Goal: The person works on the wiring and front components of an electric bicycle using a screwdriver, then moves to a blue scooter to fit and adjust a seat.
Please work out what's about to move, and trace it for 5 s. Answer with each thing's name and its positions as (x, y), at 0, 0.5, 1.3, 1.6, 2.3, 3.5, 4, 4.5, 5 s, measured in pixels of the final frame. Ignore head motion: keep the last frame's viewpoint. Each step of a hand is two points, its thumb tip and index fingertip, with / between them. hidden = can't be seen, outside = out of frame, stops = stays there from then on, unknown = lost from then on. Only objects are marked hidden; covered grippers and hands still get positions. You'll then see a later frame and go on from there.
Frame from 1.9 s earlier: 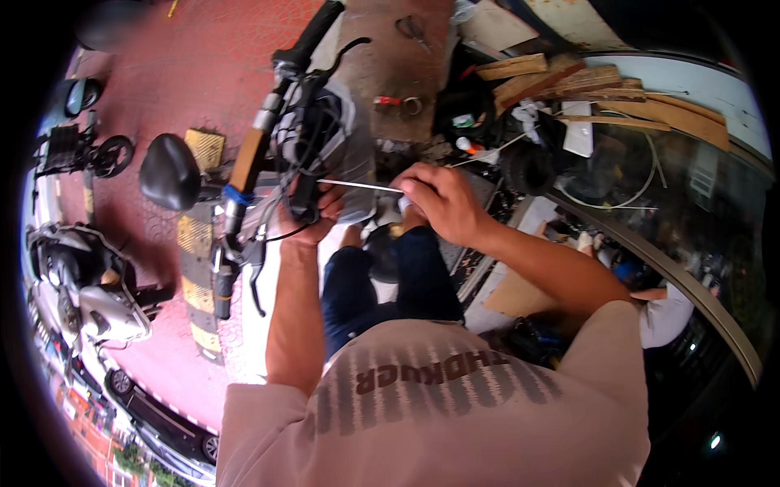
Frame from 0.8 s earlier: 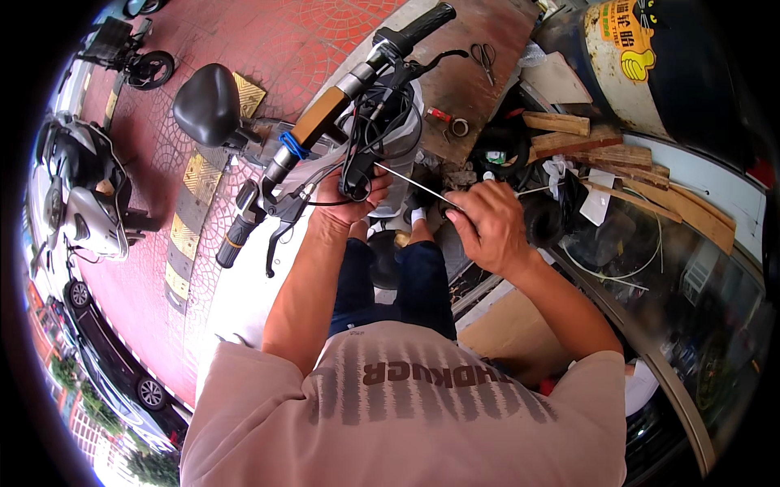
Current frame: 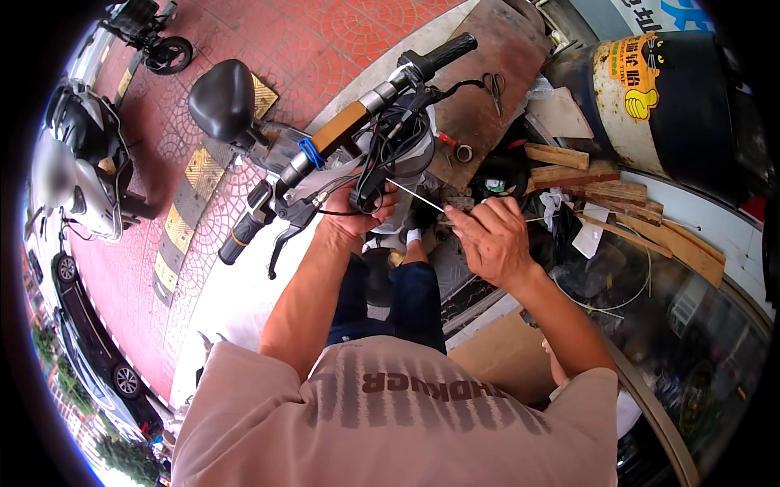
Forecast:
long thin screwdriver: (431, 205) (428, 205) (441, 203) (505, 209) hidden hidden hidden hidden hidden
small electric scooter with saddle: (317, 156) (317, 156) (317, 156) (317, 156) (317, 156) (332, 174) stops
left hand: (363, 161)/(382, 178) (368, 161)/(389, 178) (381, 162)/(397, 176) (357, 162)/(410, 175) (249, 262)/(229, 257) (280, 242)/(236, 208) (279, 242)/(235, 208) (282, 237)/(238, 204) (277, 242)/(239, 214)
right hand: (461, 223)/(455, 205) (457, 233)/(447, 209) (475, 208)/(456, 212) (534, 220)/(516, 222) (533, 256)/(535, 262) (527, 246)/(531, 250) (528, 256)/(534, 261) (529, 252)/(534, 256) (522, 249)/(528, 253)

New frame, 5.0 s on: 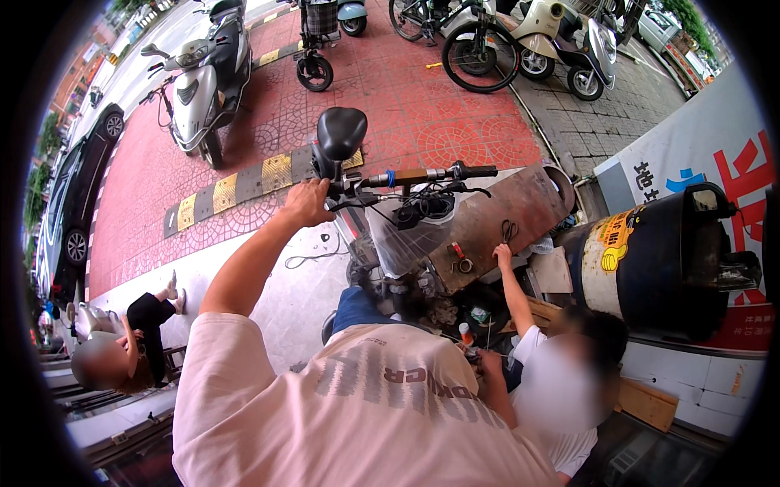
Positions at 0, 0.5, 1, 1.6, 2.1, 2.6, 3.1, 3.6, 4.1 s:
long thin screwdriver: hidden hidden hidden hidden hidden (484, 296) (429, 181) (414, 163) (422, 164)
small electric scooter with saddle: (378, 217) (379, 217) (378, 218) (377, 218) (379, 220) (381, 217) (367, 216) (359, 216) (367, 222)
left hand: (331, 215)/(324, 185) (326, 207)/(323, 185) (332, 222)/(324, 182) (337, 217)/(323, 188) (327, 205)/(322, 189) (331, 206)/(328, 182) (332, 202)/(330, 188) (349, 180)/(353, 190) (332, 201)/(350, 201)
right hand: (478, 350)/(481, 354) (479, 350)/(480, 354) (478, 348)/(479, 353) (478, 352)/(480, 356) (480, 349)/(481, 354) (476, 306)/(473, 312) (427, 195)/(430, 188) (410, 173)/(418, 169) (417, 175)/(423, 174)

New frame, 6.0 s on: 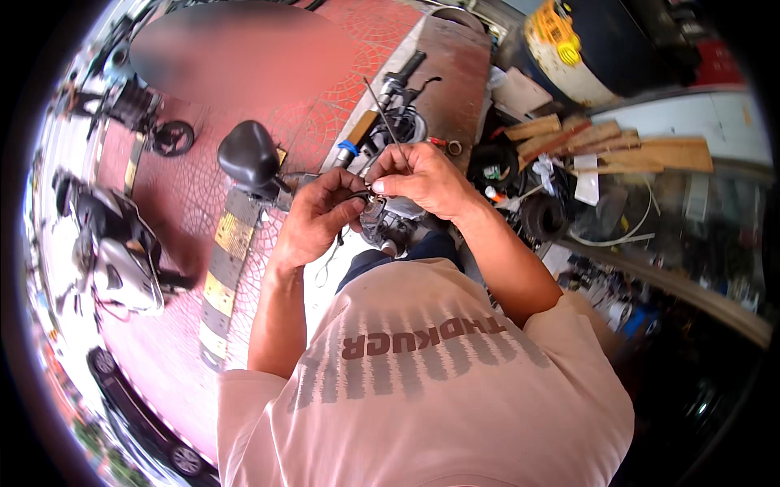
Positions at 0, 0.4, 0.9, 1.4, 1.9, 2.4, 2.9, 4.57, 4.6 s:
long thin screwdriver: (390, 129) (288, 61) (351, 99) (355, 101) (352, 106) (350, 113) (345, 116) (338, 125) (340, 121)
small electric scooter with saddle: (341, 183) (341, 183) (334, 207) stops
bunch of keys with fob: (366, 195) (274, 217) (295, 209) (312, 169) (311, 168) (308, 168) (310, 164) hidden hidden
left hand: (361, 202)/(361, 193) (270, 223)/(272, 220) (287, 205)/(287, 205) (302, 175)/(312, 167) (308, 178)/(315, 175) (307, 173)/(312, 175) (312, 168)/(316, 167) (324, 217)/(311, 211) (326, 211)/(312, 205)
right hand: (377, 189)/(372, 181) (283, 81)/(291, 78) (347, 125)/(352, 129) (350, 128)/(357, 132) (350, 132)/(358, 133) (346, 134)/(355, 134) (343, 136)/(353, 136) (349, 122)/(360, 119) (351, 118)/(363, 115)

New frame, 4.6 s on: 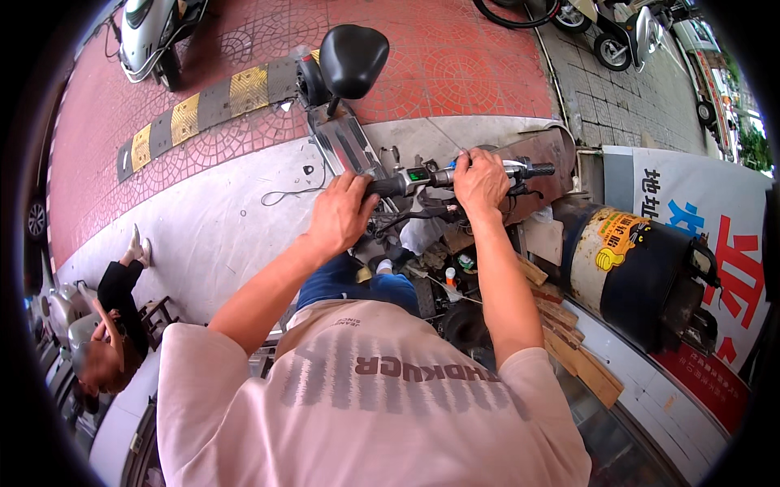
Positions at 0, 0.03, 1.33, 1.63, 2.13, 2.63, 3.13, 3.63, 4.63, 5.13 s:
long thin screwdriver: (455, 142) (459, 141) (505, 126) (497, 124) hidden hidden hidden hidden (453, 219) (459, 219)
small electric scooter with saddle: (384, 195) (386, 193) (409, 192) (405, 188) (433, 174) (431, 172) (425, 181) (407, 179) (387, 164) (386, 157)
left hand: (375, 197)/(370, 178) (380, 194)/(375, 176) (457, 170)/(437, 181) (450, 177)/(428, 170) (438, 174)/(434, 147) (467, 149)/(454, 128) (458, 166)/(454, 137) (396, 207)/(399, 148) (355, 218)/(361, 168) (349, 214)/(348, 161)
right hand: (466, 152)/(472, 157) (470, 151)/(476, 157) (506, 135)/(508, 143) (500, 136)/(503, 141) (516, 190)/(511, 196) (315, 400)/(310, 399) (301, 325)/(298, 324) (382, 346)/(376, 348) (449, 227)/(453, 230) (453, 228)/(459, 228)

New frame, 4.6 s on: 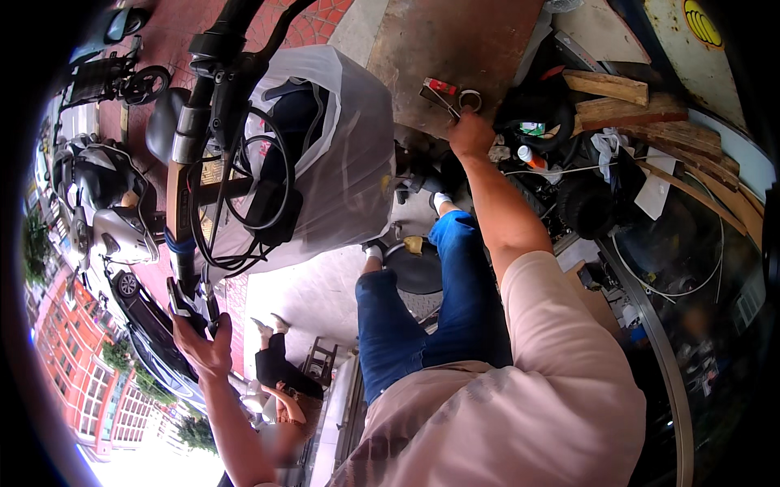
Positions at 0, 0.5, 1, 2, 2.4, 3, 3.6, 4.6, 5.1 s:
long thin screwdriver: (448, 106) (455, 100) (440, 101) (499, 114) (452, 177) (471, 88) (438, 72) hidden hidden
roll of tape: (470, 100) (470, 100) (470, 100) (470, 100) (470, 100) (470, 100) (438, 95) (474, 346) (402, 374)
left hand: (220, 318)/(177, 287) (216, 319)/(173, 287) (166, 302)/(117, 247) (162, 53)/(137, 50) (437, 150)/(447, 151) (420, 169)/(418, 200) (353, 311)/(354, 331) (338, 248)/(331, 258) (404, 291)/(396, 284)
right hand: (453, 121)/(463, 118) (457, 118)/(466, 110) (451, 114)/(458, 112) (489, 135)/(488, 139) (461, 207)/(464, 206) (471, 122)/(482, 115) (445, 93)/(453, 81) (474, 345)/(468, 343) (407, 376)/(398, 373)

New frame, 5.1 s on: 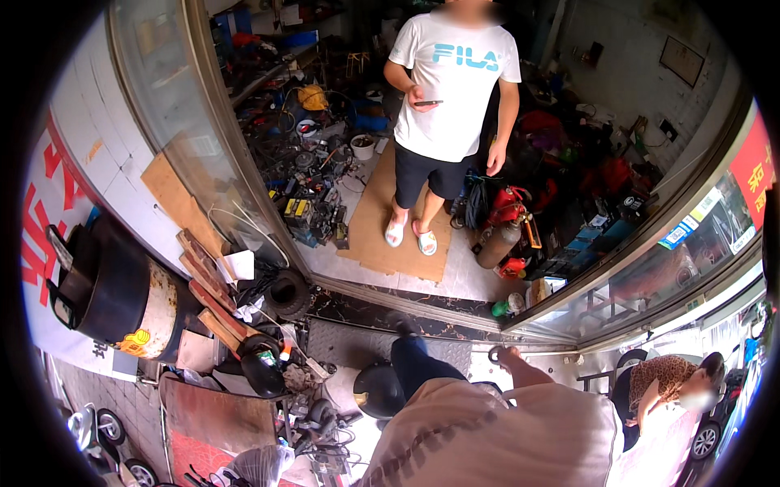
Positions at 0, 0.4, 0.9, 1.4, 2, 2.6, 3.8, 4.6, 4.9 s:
roll of tape: (497, 354) (488, 280) (514, 256) (411, 214) (360, 150) (316, 121) hidden hidden hidden
left hand: (347, 422)/(352, 425) (341, 409)/(344, 415) (374, 302)/(373, 308) (371, 382)/(375, 384) (353, 140)/(355, 145) (283, 141)/(288, 143) (343, 135)/(348, 135) (303, 129)/(307, 133) (302, 130)/(304, 132)
right hand: (497, 349)/(499, 359) (483, 281)/(486, 280) (509, 254)/(509, 256) (406, 206)/(406, 210) (360, 142)/(357, 144) (317, 111)/(317, 114) (282, 142)/(281, 141) (301, 119)/(302, 125) (268, 110)/(269, 115)

